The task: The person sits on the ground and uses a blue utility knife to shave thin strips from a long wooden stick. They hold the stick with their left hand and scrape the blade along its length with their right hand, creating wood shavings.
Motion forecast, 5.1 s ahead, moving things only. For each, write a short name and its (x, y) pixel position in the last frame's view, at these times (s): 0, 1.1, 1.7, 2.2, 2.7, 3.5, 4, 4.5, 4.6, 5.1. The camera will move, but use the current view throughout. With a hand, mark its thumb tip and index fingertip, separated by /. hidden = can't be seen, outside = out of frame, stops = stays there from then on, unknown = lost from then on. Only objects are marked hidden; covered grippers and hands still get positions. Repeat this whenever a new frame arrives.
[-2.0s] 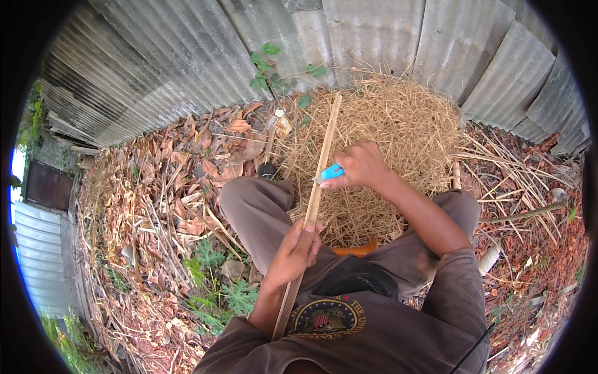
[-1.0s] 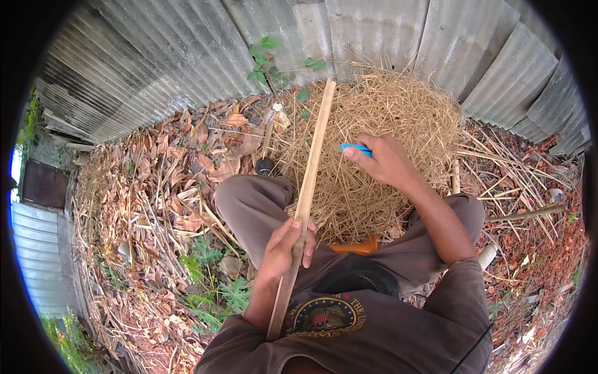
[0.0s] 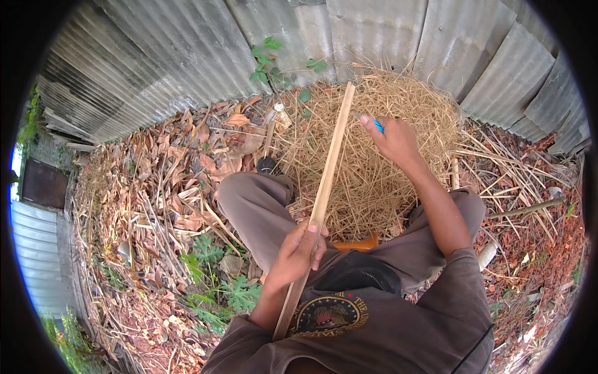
long flat wooden stick: (319, 210) (335, 216) (315, 204) (315, 207) (329, 211) (315, 204) (304, 208) (307, 199) (310, 201) (314, 200)
blue utility knife: (377, 125) (430, 92) (351, 162) (382, 124) (374, 129) (352, 155) (396, 107) (339, 167) (344, 156) (347, 146)
left hand: (314, 224)/(325, 233) (325, 238)/(332, 254) (308, 214)/(320, 233) (307, 220)/(319, 240) (316, 227)/(326, 247) (307, 212)/(318, 232) (303, 227)/(314, 234) (311, 224)/(307, 199) (313, 225)/(307, 200) (317, 228)/(312, 202)
right hand: (362, 119)/(381, 136) (414, 80)/(421, 107) (333, 180)/(360, 165) (367, 123)/(384, 138) (352, 140)/(377, 145) (334, 169)/(361, 156) (377, 96)/(394, 124) (322, 183)/(353, 170) (324, 176)/(355, 163) (333, 156)/(359, 143)

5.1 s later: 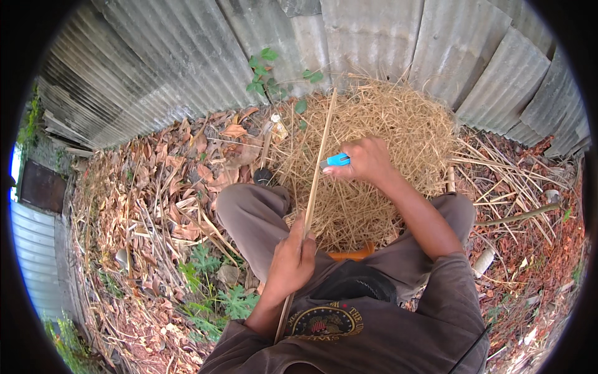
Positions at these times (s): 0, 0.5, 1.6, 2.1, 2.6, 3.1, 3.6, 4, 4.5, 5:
long flat wooden stick: (309, 213) (323, 233) (309, 217) (310, 221) (313, 220) (308, 218) (313, 218) (312, 219) (312, 222) (325, 231)
blue utility knife: (342, 159) (412, 98) (339, 181) (345, 162) (353, 156) (389, 116) (347, 172) (352, 159) (348, 167) (383, 116)
left hand: (312, 240)/(307, 215) (318, 261)/(316, 236) (306, 236)/(307, 217) (308, 237)/(313, 243) (313, 243)/(309, 223) (301, 240)/(314, 229) (309, 236)/(318, 231) (308, 238)/(315, 227) (313, 247)/(309, 231) (321, 260)/(317, 234)
right hand: (327, 169)/(353, 155) (394, 85)/(408, 115) (322, 193)/(351, 188) (326, 177)/(357, 171) (335, 165)/(365, 162) (373, 107)/(393, 133) (328, 187)/(357, 177) (333, 171)/(359, 165) (328, 182)/(356, 172) (366, 114)/(389, 129)

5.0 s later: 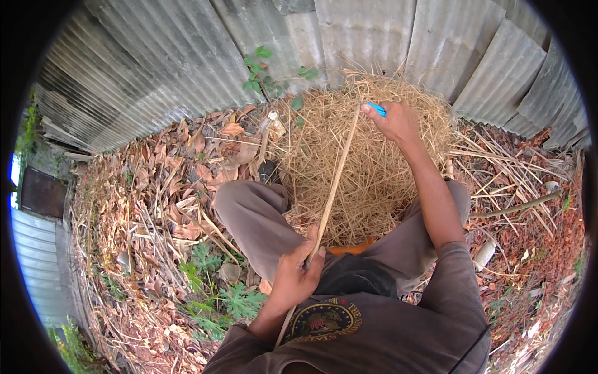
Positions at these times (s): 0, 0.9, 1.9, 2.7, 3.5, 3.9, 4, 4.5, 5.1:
long flat wooden stick: (323, 224) (309, 215) (353, 231) (312, 217) (319, 210) (323, 215) (318, 218) (301, 207) (314, 220)
blue utility knife: (378, 109) (339, 173) (393, 109) (340, 169) (361, 124) (381, 101) (404, 95) (333, 176) (360, 126)
left hand: (321, 253)/(315, 228) (310, 238)/(309, 213) (332, 268)/(335, 242) (310, 238)/(311, 215) (310, 232)/(323, 219) (312, 246)/(327, 234) (301, 249)/(316, 236) (290, 232)/(305, 220) (303, 243)/(320, 231)
right hand: (361, 108)/(385, 122) (322, 190)/(349, 173) (377, 97)/(394, 125) (324, 186)/(350, 172) (342, 134)/(368, 130) (373, 97)/(393, 115) (385, 86)/(400, 111) (315, 188)/(344, 181) (344, 130)/(371, 133)

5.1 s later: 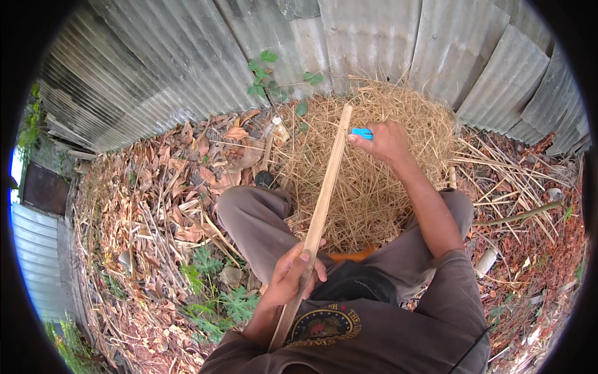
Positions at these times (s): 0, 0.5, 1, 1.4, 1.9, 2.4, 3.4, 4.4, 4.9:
long flat wooden stick: (316, 227) (255, 193) (184, 101) (312, 142) (379, 121) (378, 60) (351, 106) (353, 133) (353, 120)
blue utility knife: (364, 134) (396, 128) (358, 180) (414, 148) (437, 112) (451, 21) (363, 151) (374, 148) (376, 148)
left hand: (304, 250)/(321, 239) (257, 211)/(266, 193) (206, 80)/(221, 69) (323, 131)/(340, 111) (304, 210)/(291, 190) (315, 144)/(329, 161) (340, 182)/(336, 171) (346, 198)/(348, 197) (346, 193)/(348, 188)
right hand: (348, 137)/(375, 140) (381, 116)/(397, 141) (357, 180)/(360, 195) (404, 122)/(397, 141) (420, 86)/(428, 107) outside/(428, 18) (348, 164)/(380, 148) (355, 159)/(383, 153) (356, 146)/(374, 163)

